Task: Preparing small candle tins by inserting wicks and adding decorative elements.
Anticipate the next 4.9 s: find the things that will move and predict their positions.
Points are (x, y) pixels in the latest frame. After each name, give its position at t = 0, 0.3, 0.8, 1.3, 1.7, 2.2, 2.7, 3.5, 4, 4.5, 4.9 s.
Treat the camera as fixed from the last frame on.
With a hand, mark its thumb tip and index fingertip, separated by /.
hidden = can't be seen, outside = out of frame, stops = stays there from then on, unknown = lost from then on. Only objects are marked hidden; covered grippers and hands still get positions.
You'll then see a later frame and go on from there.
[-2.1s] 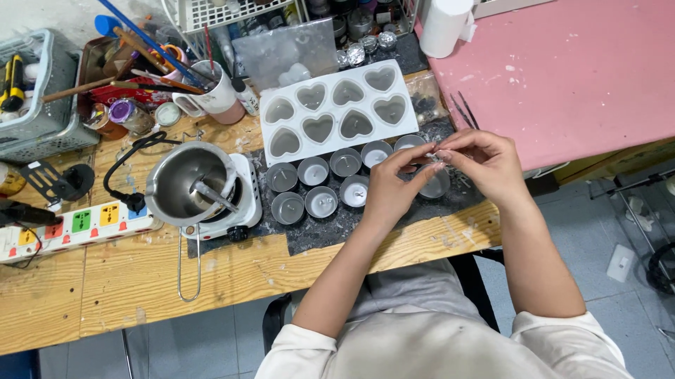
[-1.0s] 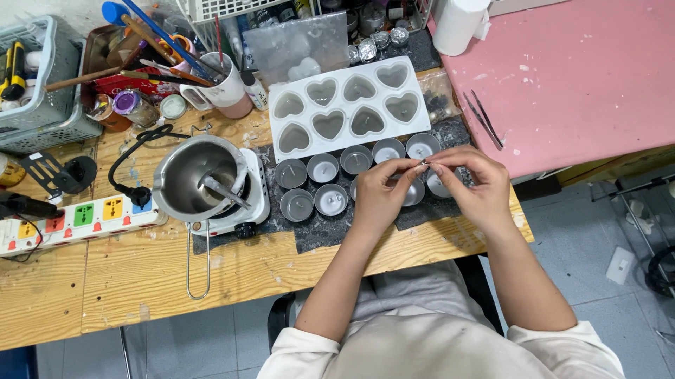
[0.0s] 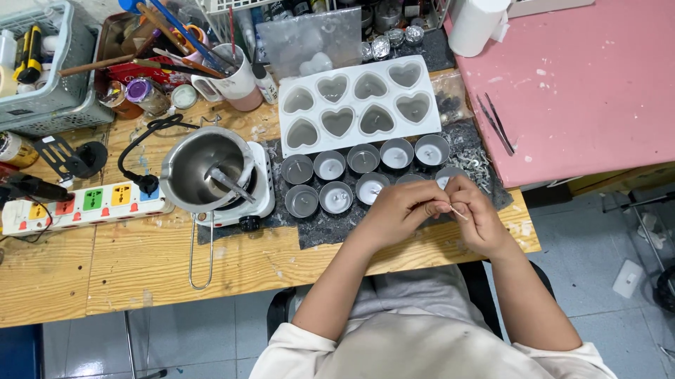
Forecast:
short white candle wick: (457, 212) (464, 209) (448, 170) hidden hidden hidden hidden hidden hidden hidden hidden
short wick with metal base: hidden hidden hidden hidden hidden (484, 145) (474, 157) (455, 177) (457, 173) (441, 170) (394, 140)
left hand: (446, 207)/(444, 205) (447, 210)/(448, 217) (437, 177)/(437, 172) (471, 156)/(474, 146) (457, 150)/(469, 136) (455, 148)/(467, 132) (457, 167)/(465, 146) (452, 187)/(454, 173) (447, 184)/(448, 169) (430, 181)/(432, 160) (359, 169)/(351, 158)
right hand: (452, 204)/(450, 203) (452, 202)/(449, 200) (460, 169)/(456, 170) (499, 167)/(500, 156) (478, 163)/(476, 151) (485, 150)/(489, 144) (482, 156)/(477, 155) (467, 176)/(470, 173) (470, 178)/(472, 171) (457, 169)/(458, 166) (409, 140)/(407, 129)

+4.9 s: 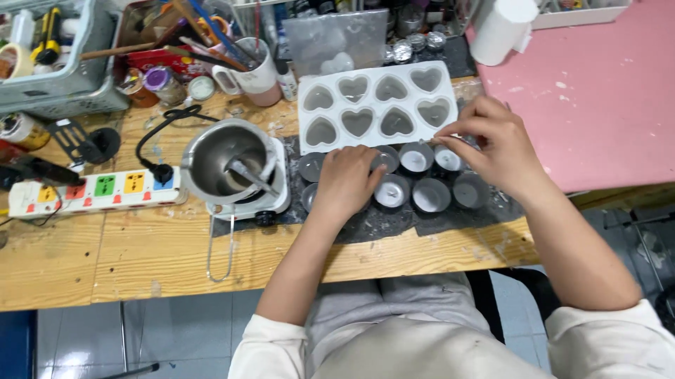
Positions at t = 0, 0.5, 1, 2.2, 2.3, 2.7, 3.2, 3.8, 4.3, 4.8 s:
short wick with metal base: (430, 141) (367, 120) stops
left hand: (383, 170)/(374, 158) (384, 172)/(366, 153) (384, 168)/(361, 145) (385, 167)/(363, 146) (385, 167)/(363, 146) (385, 167)/(363, 146) (386, 167)/(364, 142) (419, 179)/(414, 157) (446, 176)/(445, 157) (473, 167)/(483, 150)
right hand: (441, 144)/(441, 132) (373, 120)/(375, 114) (369, 122)/(373, 117) (369, 121)/(374, 116) (369, 121)/(374, 117) (370, 121)/(374, 117) (378, 109)/(379, 100) (499, 143)/(503, 136) (525, 166)/(527, 157) (493, 174)/(493, 163)

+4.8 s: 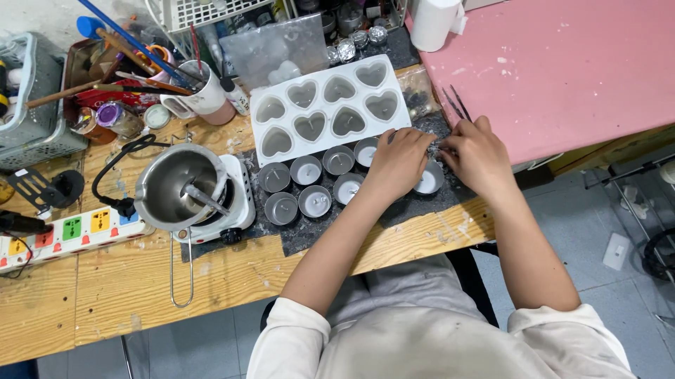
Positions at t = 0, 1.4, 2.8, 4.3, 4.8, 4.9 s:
short wick with metal base: (437, 149) (409, 175) (317, 151) (276, 137) stops
left hand: (424, 156)/(431, 137) (403, 184)/(401, 170) (320, 162)/(319, 148) (339, 169)/(305, 151) stops
right hand: (445, 159)/(444, 148) (424, 179)/(424, 172) (325, 147)/(323, 144) (284, 136)/(281, 134) stops

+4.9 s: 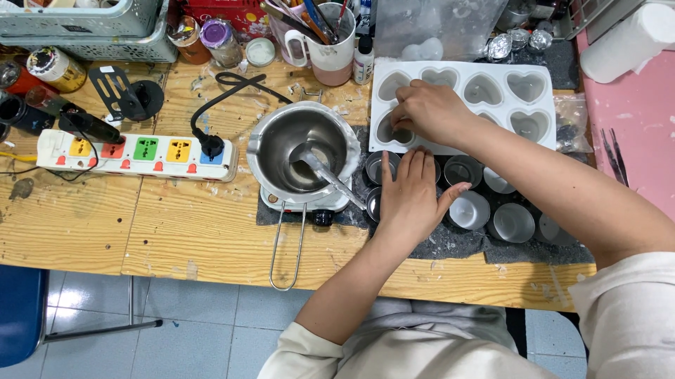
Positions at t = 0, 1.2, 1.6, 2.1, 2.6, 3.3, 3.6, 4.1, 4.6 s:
left hand: (466, 189)/(425, 153) (468, 188)/(426, 153) (468, 189)/(427, 156) (470, 188)/(432, 152) (466, 195)/(455, 164) (571, 216)/(574, 191) (567, 214)/(570, 190) (567, 214)/(573, 194) (583, 220)/(600, 201)
right hand: (402, 130)/(398, 124) (406, 131)/(403, 128) (408, 132)/(398, 128) (431, 123)/(427, 114) (615, 175)/(617, 169) (582, 213)/(588, 201) (581, 211)/(588, 203) (590, 200)/(597, 193) (592, 210)/(606, 196)

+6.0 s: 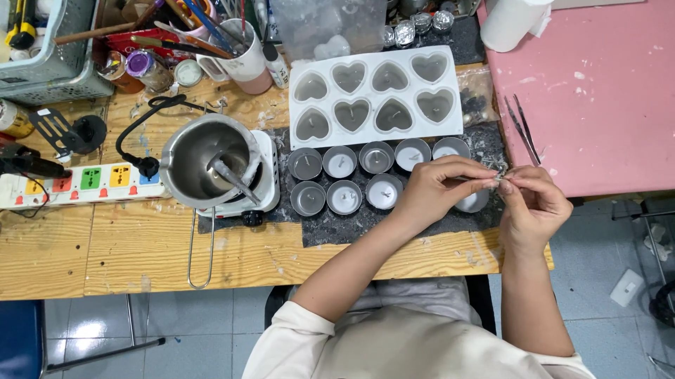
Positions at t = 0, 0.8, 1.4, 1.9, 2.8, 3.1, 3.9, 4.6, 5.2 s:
short wick with metal base: (500, 178) (471, 157) (439, 78) (424, 74) stops
small clear plastic bag of colored pieces: (476, 97) (476, 97) (476, 97) (476, 97) (476, 97) (476, 97) (471, 99) (486, 151) (460, 171)
left hand: (486, 187)/(491, 173) (452, 170)/(454, 141) (416, 163)/(408, 140) (417, 165)/(404, 142) (420, 163)/(401, 138) (420, 163)/(404, 138) (430, 172)/(421, 147) (449, 181)/(435, 135) (421, 166)/(396, 126)
right hand: (502, 183)/(514, 182) (483, 158)/(488, 157) (446, 83)/(452, 76) (430, 76)/(431, 70) (432, 78)/(432, 71) (437, 66)/(443, 61) (462, 116)/(470, 80) (476, 154)/(504, 130) (480, 189)/(475, 189)

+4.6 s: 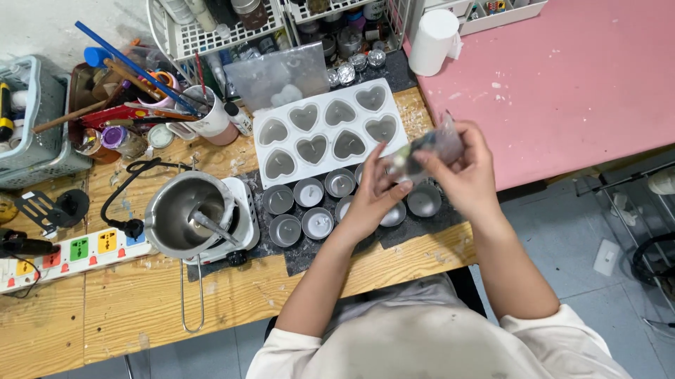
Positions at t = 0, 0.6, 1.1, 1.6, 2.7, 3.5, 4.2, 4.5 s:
small clear plastic bag of colored pieces: (424, 153) (402, 175) (385, 185) (357, 181) (349, 161) (333, 183) (317, 169) (301, 150)
small dark dye chip: hidden hidden hidden hidden hidden hidden (361, 155) (374, 145)
left hand: (404, 184)/(387, 146) (373, 175)/(347, 144) (386, 185)/(391, 182) (370, 176)/(371, 182) (352, 167)/(337, 144) (332, 182)/(325, 168) (311, 170)/(311, 157) (291, 160)/(294, 151)
right hand: (421, 157)/(439, 132) (427, 186)/(424, 186) (391, 207)/(400, 203) (384, 194)/(375, 182) (389, 162)/(374, 151) (352, 179)/(343, 167) (373, 152)/(372, 148) (386, 142)/(384, 137)

